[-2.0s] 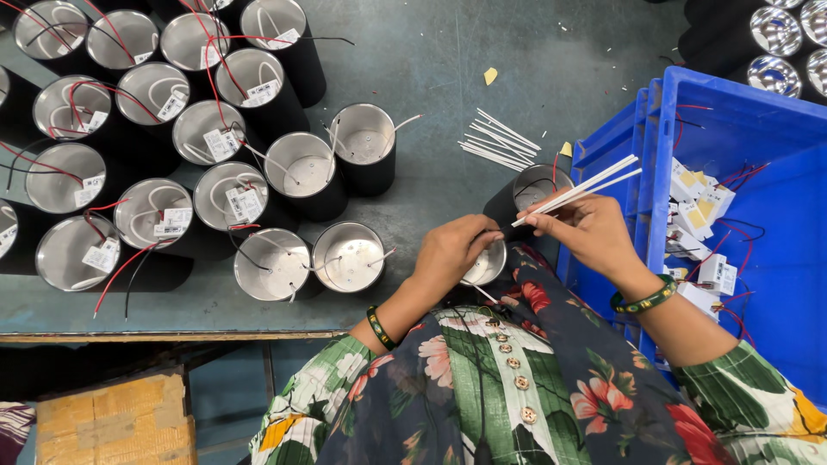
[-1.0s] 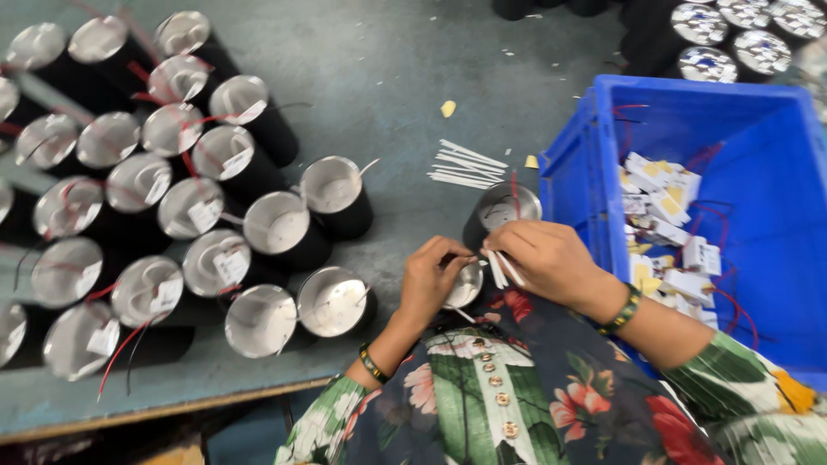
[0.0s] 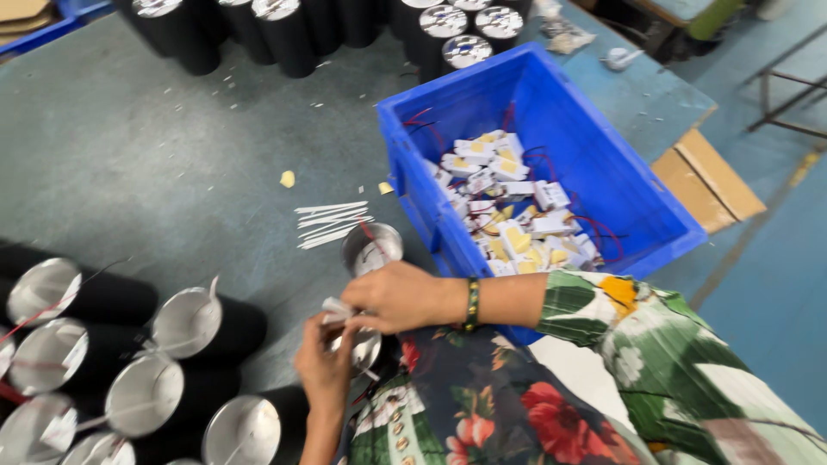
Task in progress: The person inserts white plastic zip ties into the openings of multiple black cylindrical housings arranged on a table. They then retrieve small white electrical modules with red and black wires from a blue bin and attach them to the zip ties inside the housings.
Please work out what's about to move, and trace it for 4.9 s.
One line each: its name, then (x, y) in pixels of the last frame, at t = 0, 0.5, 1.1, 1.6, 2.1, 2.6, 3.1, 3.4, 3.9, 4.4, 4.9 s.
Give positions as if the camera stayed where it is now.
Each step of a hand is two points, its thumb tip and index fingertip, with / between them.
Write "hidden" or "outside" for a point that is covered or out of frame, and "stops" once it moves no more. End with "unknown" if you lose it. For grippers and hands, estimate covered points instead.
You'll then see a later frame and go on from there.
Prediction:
black cylindrical housing: (359, 351) (359, 351) (359, 351) (359, 351) (359, 351) (359, 351) (359, 351) (345, 340) (347, 338) stops
bunch of white plastic ties: (337, 310) (369, 285) (359, 267) (368, 280) (368, 285) (365, 275) (369, 255) (368, 243) stops
white plastic tie: hidden hidden hidden hidden hidden hidden hidden (413, 315) (387, 311) (365, 302) (370, 302)
left hand: (352, 326)/(335, 315) (366, 303)/(345, 296) (365, 304)/(345, 298) (367, 306)/(343, 293) (361, 314)/(349, 299) (358, 310)/(350, 305) (362, 313)/(355, 305) (370, 323)/(353, 323) (345, 317)/(342, 310) (359, 310)/(355, 309) (348, 314)/(351, 304)
right hand: (353, 327)/(357, 308) (363, 305)/(355, 300) (358, 301)/(358, 294) (361, 309)/(358, 302) (365, 307)/(366, 298) (369, 300)/(368, 293) (364, 288)/(363, 283) (361, 286)/(360, 280) (354, 281)/(356, 277) stops

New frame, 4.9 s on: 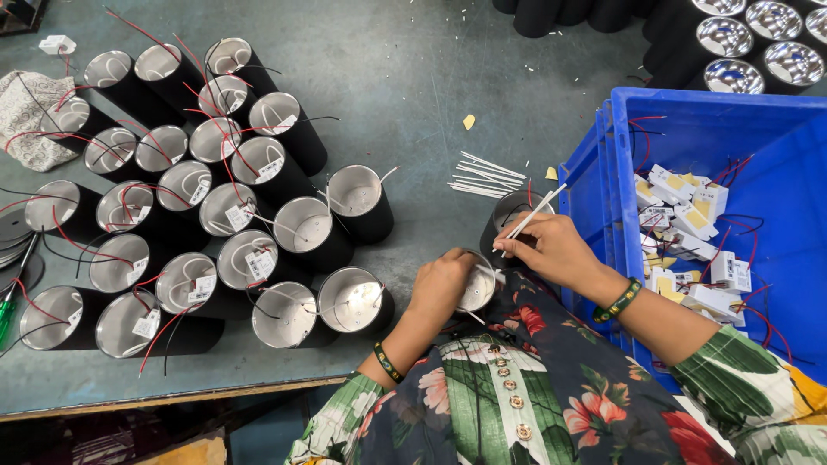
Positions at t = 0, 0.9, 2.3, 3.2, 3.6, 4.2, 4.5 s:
bunch of white plastic ties: (531, 216) (523, 206) (513, 211) stops
white plastic tie: (491, 271) (500, 241) (506, 292) (481, 264) (482, 235) (488, 268) (484, 232)

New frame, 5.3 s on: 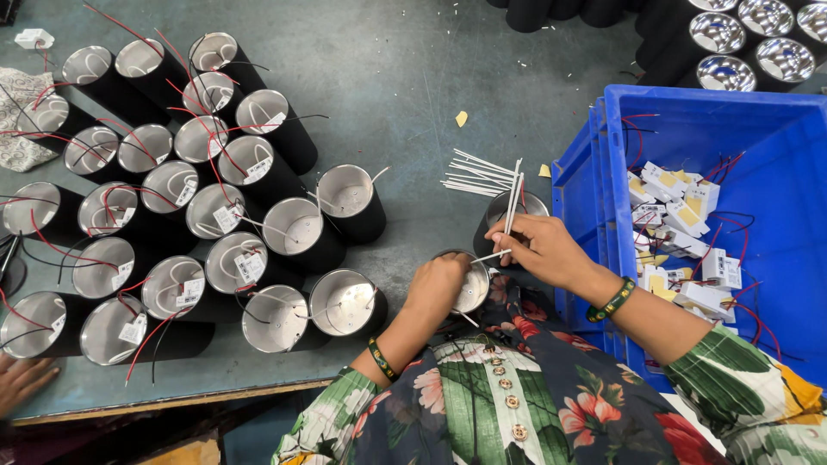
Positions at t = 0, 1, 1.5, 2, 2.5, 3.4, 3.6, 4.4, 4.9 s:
white plastic tie: (488, 257) (476, 260) (471, 253) (464, 237) (478, 252) (488, 263) (487, 259) (480, 265) (486, 257)

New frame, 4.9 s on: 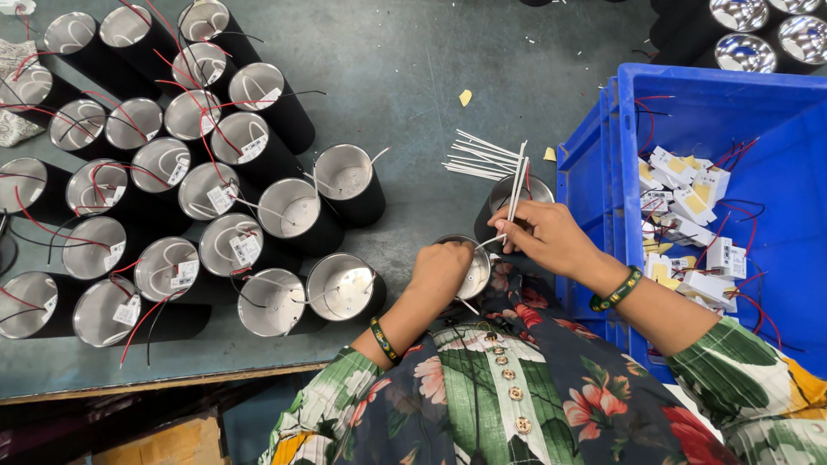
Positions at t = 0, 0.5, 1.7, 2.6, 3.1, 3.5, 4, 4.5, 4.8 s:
black cylindrical housing: (463, 273) (463, 271) (463, 266) (406, 227) stops
black cylindrical housing: (514, 211) (514, 211) (514, 211) (514, 211) (514, 211) (483, 249) stops
bunch of white plastic ties: (516, 191) (516, 190) (527, 179) (608, 148) (610, 144) (582, 161) (565, 190) (560, 180) (559, 179)
white plastic tie: (488, 242) (491, 243) (486, 238) (400, 197) stops
left hand: (460, 259)/(462, 255) (461, 257)/(462, 254) (463, 253)/(462, 248) (417, 246)/(416, 243) (501, 234)/(509, 229) (477, 283)/(478, 263) (489, 234)/(489, 227) (484, 239)/(481, 236) (488, 236)/(487, 234)
right hand: (500, 225)/(494, 223) (500, 221)/(493, 221) (508, 205)/(498, 205) (550, 169)/(546, 162) (560, 160)/(557, 155) (537, 186)/(533, 179) (521, 217)/(515, 209) (523, 205)/(515, 201) (523, 205)/(516, 199)

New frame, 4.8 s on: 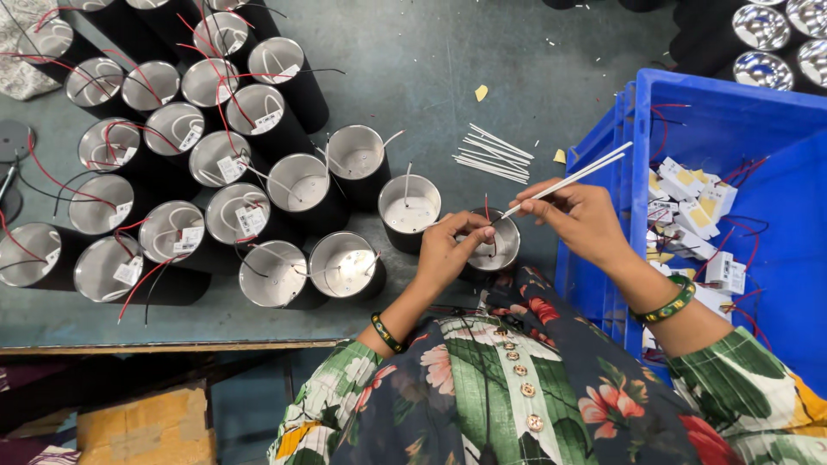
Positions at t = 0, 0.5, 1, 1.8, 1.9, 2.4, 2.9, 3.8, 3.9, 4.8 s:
bunch of white plastic ties: (566, 181) (572, 177) (575, 177) (574, 177) (573, 177) (570, 181) (570, 189) (541, 209) (543, 206) (626, 144)
right hand: (528, 203)/(522, 197) (531, 201)/(527, 193) (534, 201)/(530, 195) (534, 200)/(529, 195) (533, 202)/(528, 195) (531, 206)/(526, 200) (529, 208)/(525, 202) (512, 230)/(510, 222) (510, 230)/(510, 223) (577, 170)/(562, 163)

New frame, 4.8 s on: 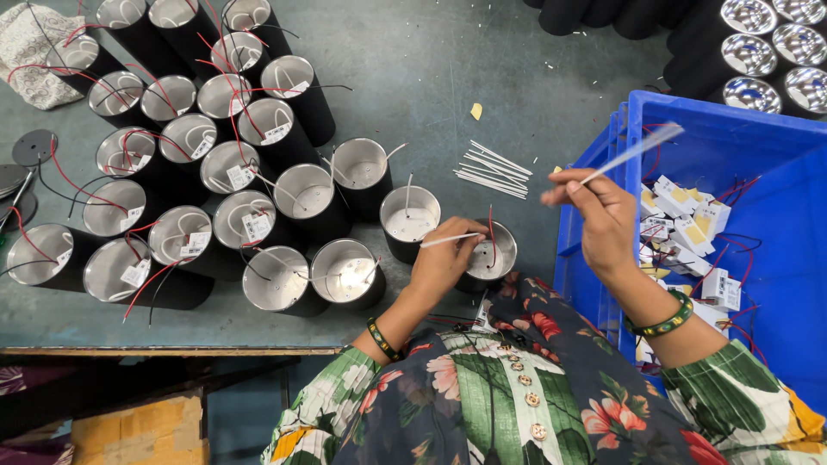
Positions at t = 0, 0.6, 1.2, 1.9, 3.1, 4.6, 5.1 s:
bunch of white plastic ties: (618, 160) (529, 225) (522, 233) (498, 214) (539, 175) (537, 177) (546, 139)
white plastic tie: (448, 239) (502, 228) (492, 249) (469, 240) (527, 214) (500, 222) (513, 194)
left hand: (481, 237)/(483, 227) (483, 247)/(481, 228) (472, 256)/(475, 247) (481, 249)/(481, 237) (494, 224)/(496, 212) (472, 232)/(472, 226) (500, 204)/(497, 206)
right hand: (572, 184)/(557, 177) (512, 234)/(507, 226) (506, 245)/(505, 236) (479, 242)/(495, 232) (520, 180)/(527, 176) (517, 193)/(510, 197) (522, 163)/(521, 167)

